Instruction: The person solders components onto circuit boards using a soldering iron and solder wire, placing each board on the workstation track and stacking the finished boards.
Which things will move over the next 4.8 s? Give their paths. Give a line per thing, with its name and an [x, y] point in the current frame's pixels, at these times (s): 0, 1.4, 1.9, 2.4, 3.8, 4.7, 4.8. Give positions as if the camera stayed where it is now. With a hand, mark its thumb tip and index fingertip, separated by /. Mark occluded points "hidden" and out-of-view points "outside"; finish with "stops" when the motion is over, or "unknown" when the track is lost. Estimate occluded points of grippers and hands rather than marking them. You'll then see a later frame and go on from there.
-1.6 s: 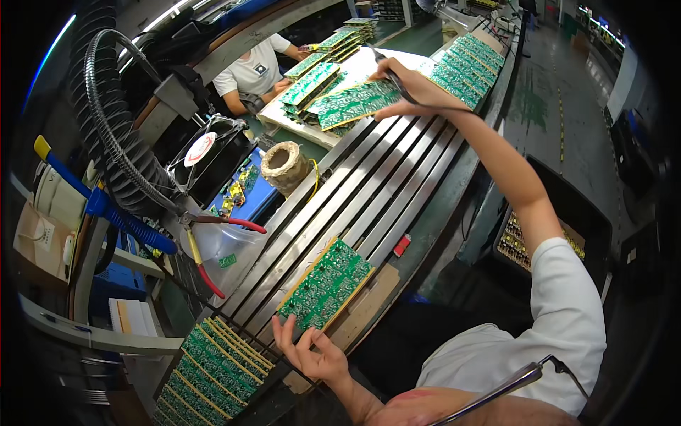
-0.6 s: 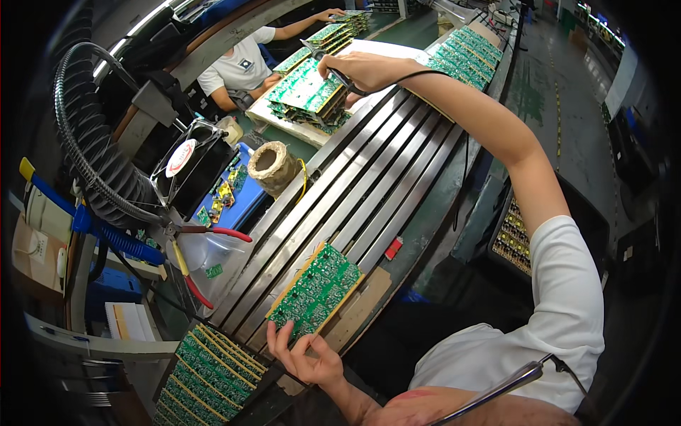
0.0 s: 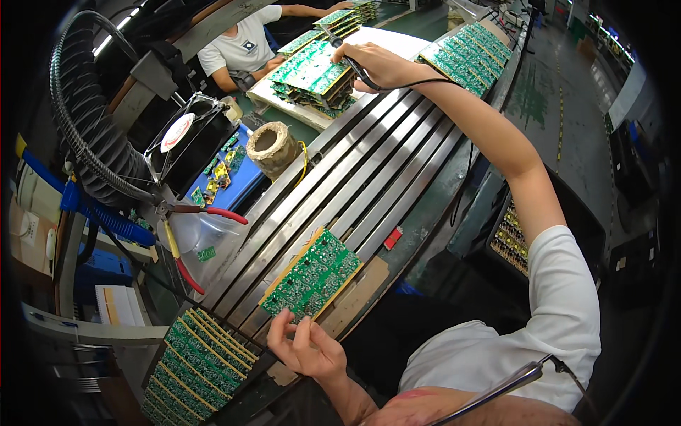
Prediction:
black soldering iron: [349, 59] [333, 56] [328, 55] [324, 60] [312, 70] [307, 63] [310, 62]
green circuit board panel: [314, 68] [311, 67] [307, 67] [303, 72] [304, 73] [299, 70] [302, 68]
left hand: [312, 317]/[311, 317] [305, 315]/[303, 308] [308, 313]/[306, 306] [311, 310]/[310, 305] [345, 112]/[334, 114] [346, 109]/[328, 101] [349, 110]/[333, 102]
right hand: [361, 76]/[338, 60] [353, 78]/[330, 68] [351, 79]/[325, 67] [346, 86]/[320, 71] [334, 85]/[310, 76] [333, 80]/[308, 70] [335, 78]/[310, 68]

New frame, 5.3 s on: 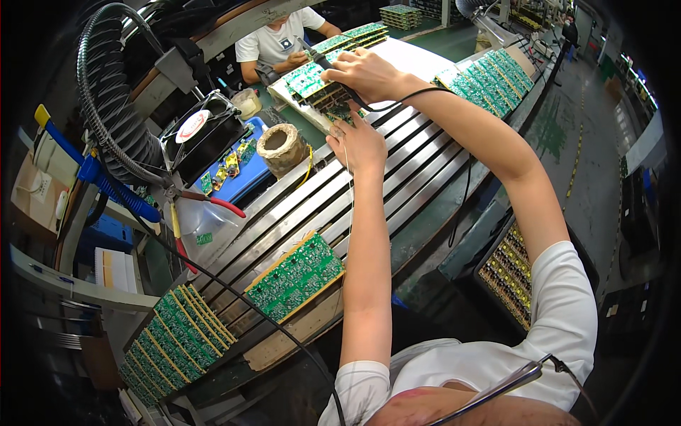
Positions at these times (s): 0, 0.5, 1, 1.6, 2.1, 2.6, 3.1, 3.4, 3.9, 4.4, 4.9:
black soldering iron: [327, 66] [340, 62] [331, 76] [325, 81] [335, 72] [377, 223] [380, 256] [406, 230] [403, 264] [377, 287] [371, 275]
thin solder wire: [348, 168] [350, 162] [351, 171] [421, 269] [379, 351] [338, 306] [357, 302] [309, 286] [317, 309] [304, 310] [307, 305]
green circuit board panel: [316, 76] [319, 70] [312, 82] [314, 83] [319, 78] [315, 92] hidden hidden hidden hidden hidden
stack of green circuit boards: [325, 97] [324, 90] [323, 103] [324, 106] [328, 101] [322, 116] [322, 116] hidden hidden hidden hidden
left hand: [362, 123]/[350, 118] [363, 122]/[350, 116] [363, 125]/[349, 117] [397, 231]/[391, 216] [364, 323]/[369, 317] [311, 290]/[304, 266] [345, 314]/[344, 302] [303, 298]/[304, 292] [310, 317]/[312, 314] [297, 322]/[295, 321] [299, 321]/[298, 320]
right hand: [349, 87]/[325, 72] [353, 90]/[334, 72] [350, 96]/[328, 84] [344, 107]/[324, 87] [346, 107]/[330, 84] [351, 245]/[354, 221] [376, 278]/[389, 261] [419, 244]/[405, 221] [412, 274]/[395, 256] [382, 298]/[367, 285] [377, 285]/[361, 274]

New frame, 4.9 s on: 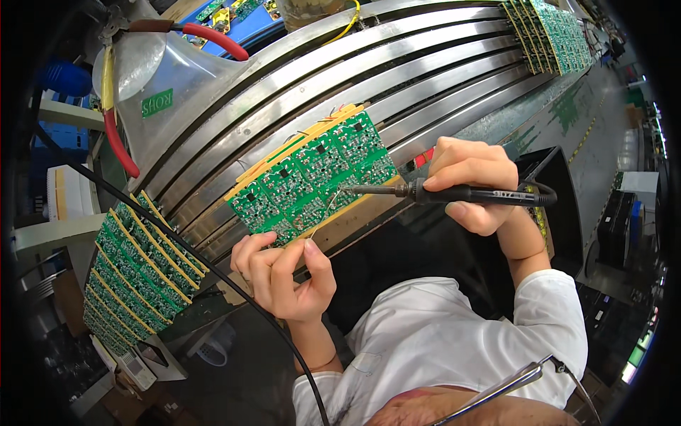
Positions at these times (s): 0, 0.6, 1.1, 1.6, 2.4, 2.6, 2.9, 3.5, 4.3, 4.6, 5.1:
black soldering iron: [438, 192] [442, 176] [441, 174] [447, 169] [453, 98] [446, 33] [408, 57] [404, 205] [405, 202] [399, 214] [406, 221]
thin solder wire: [320, 222] [325, 221] [326, 221] [327, 219] [324, 216] [325, 211] [297, 215] [273, 221] [261, 220] [257, 238] [283, 262]
left hand: [305, 245]/[306, 244] [307, 243]/[310, 244] [312, 243]/[311, 243] [311, 241]/[312, 244] [308, 239]/[309, 240] [310, 235]/[310, 235] [288, 235]/[289, 235] [265, 243]/[260, 240] [258, 243]/[255, 240] [254, 260]/[252, 259] [272, 276]/[274, 279]
right hand: [443, 209]/[425, 188] [451, 196]/[430, 173] [451, 192]/[428, 171] [450, 191]/[428, 170] [458, 118]/[428, 88] [392, 16]/outside [384, 55]/[371, 29] [408, 226]/[385, 200] [405, 223]/[387, 196] [406, 234]/[384, 209] [410, 243]/[389, 218]

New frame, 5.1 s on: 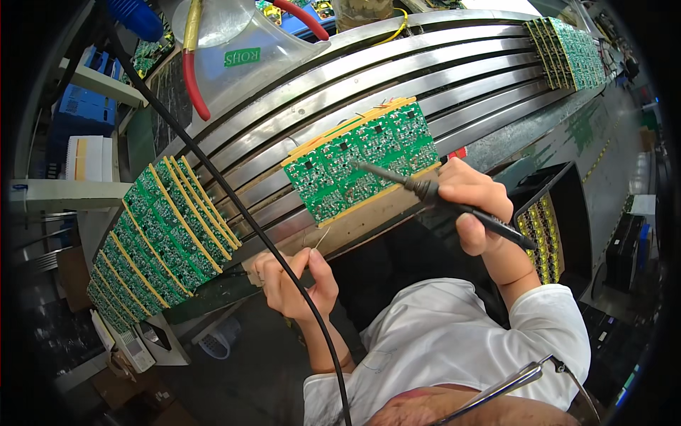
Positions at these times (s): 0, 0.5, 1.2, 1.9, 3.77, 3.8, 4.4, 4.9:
black soldering iron: [445, 199] [487, 139] [615, 134] [626, 159] [622, 125] [597, 125] [398, 113] [378, 109]
thin solder wire: [320, 240] [342, 237] hidden hidden hidden hidden hidden hidden
green circuit board panel: [361, 163] [361, 163] [361, 163] [361, 163] [361, 163] [361, 163] [349, 171] [351, 169]
left hand: [307, 253]/[309, 255] [325, 244]/[322, 251] [301, 232]/[294, 245] [260, 217]/[262, 206] [258, 216]/[261, 207] [255, 220]/[258, 211] [271, 208]/[277, 211] [267, 204]/[274, 217]
right hand: [447, 221]/[431, 195] [481, 174]/[478, 142] [589, 237]/[578, 109] [593, 318]/[618, 235] [569, 258]/[589, 124] [565, 257]/[584, 132] [396, 202]/[393, 155] [389, 199]/[377, 157]

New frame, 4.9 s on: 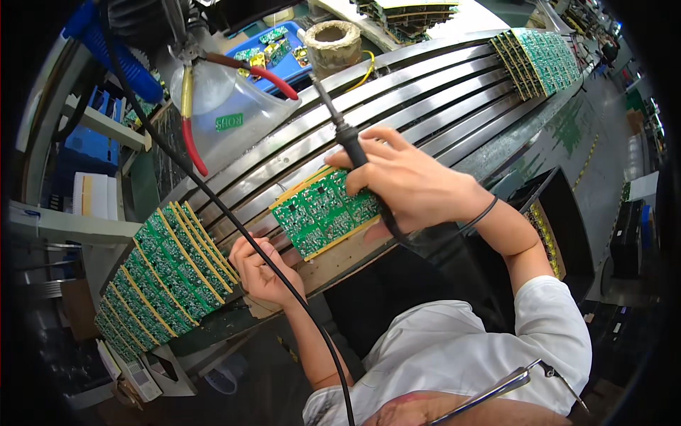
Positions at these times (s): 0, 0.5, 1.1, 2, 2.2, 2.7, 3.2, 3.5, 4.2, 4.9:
black soldering iron: [354, 151] [409, 137] outside outside outside outside [476, 148] [474, 171] [456, 183] [454, 186]
thin solder wire: hidden hidden hidden hidden hidden hidden hidden [357, 221] [352, 222] [340, 239]
green circuit board panel: [335, 208] [377, 195] outside outside outside outside hidden hidden hidden hidden
green circuit board panel: hidden [333, 235] [361, 215] [355, 210] [357, 211] [355, 211] [337, 193] stops
left hand: [264, 243]/[271, 253] [261, 251]/[263, 257] [352, 242]/[317, 251] [361, 243]/[320, 250] [363, 244]/[321, 251] [362, 245]/[322, 254] [344, 225]/[303, 233] [349, 224]/[343, 234] [343, 233]/[348, 232] [327, 256]/[328, 255]
right hand: [372, 232]/[355, 195] [407, 221]/[409, 176] [426, 4]/outside outside outside outside [462, 170]/[459, 145] [474, 183]/[465, 159] [459, 197]/[447, 177] [461, 200]/[445, 179]

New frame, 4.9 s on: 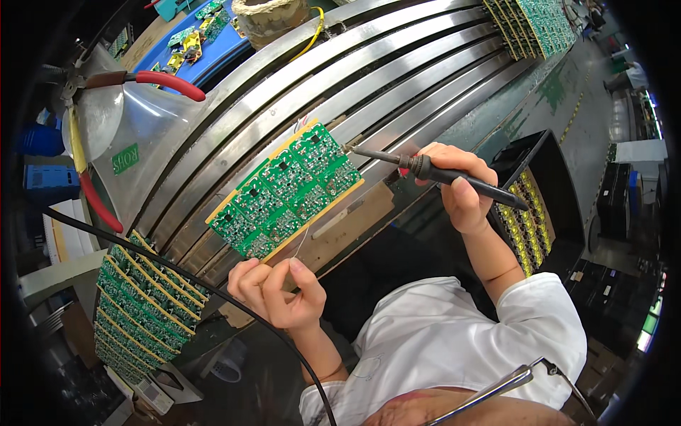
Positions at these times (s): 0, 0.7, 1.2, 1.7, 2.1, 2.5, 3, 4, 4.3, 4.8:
black soldering iron: [436, 174] [418, 199] [408, 193] [380, 209] [378, 212] [371, 215] [355, 224] [380, 140] [339, 127] [292, 156]
thin solder wire: [301, 243] [290, 232] [272, 217] [250, 234] [258, 251] [258, 271] [258, 275] [227, 257] [212, 254] [211, 253]
left hand: [290, 264]/[290, 265] [280, 251]/[279, 253] [263, 235]/[261, 239] [244, 254]/[245, 260] [255, 264]/[255, 271] [250, 280]/[248, 285] [249, 283]/[246, 291] [229, 266]/[229, 268] [215, 271]/[214, 267] [214, 267]/[211, 263]
right hand: [446, 190]/[425, 164] [426, 215]/[404, 194] [415, 211]/[392, 186] [383, 229]/[363, 205] [381, 231]/[361, 208] [377, 232]/[357, 209] [362, 242]/[343, 222] [375, 236]/[362, 173] [329, 229]/[323, 170] [314, 228]/[287, 194]

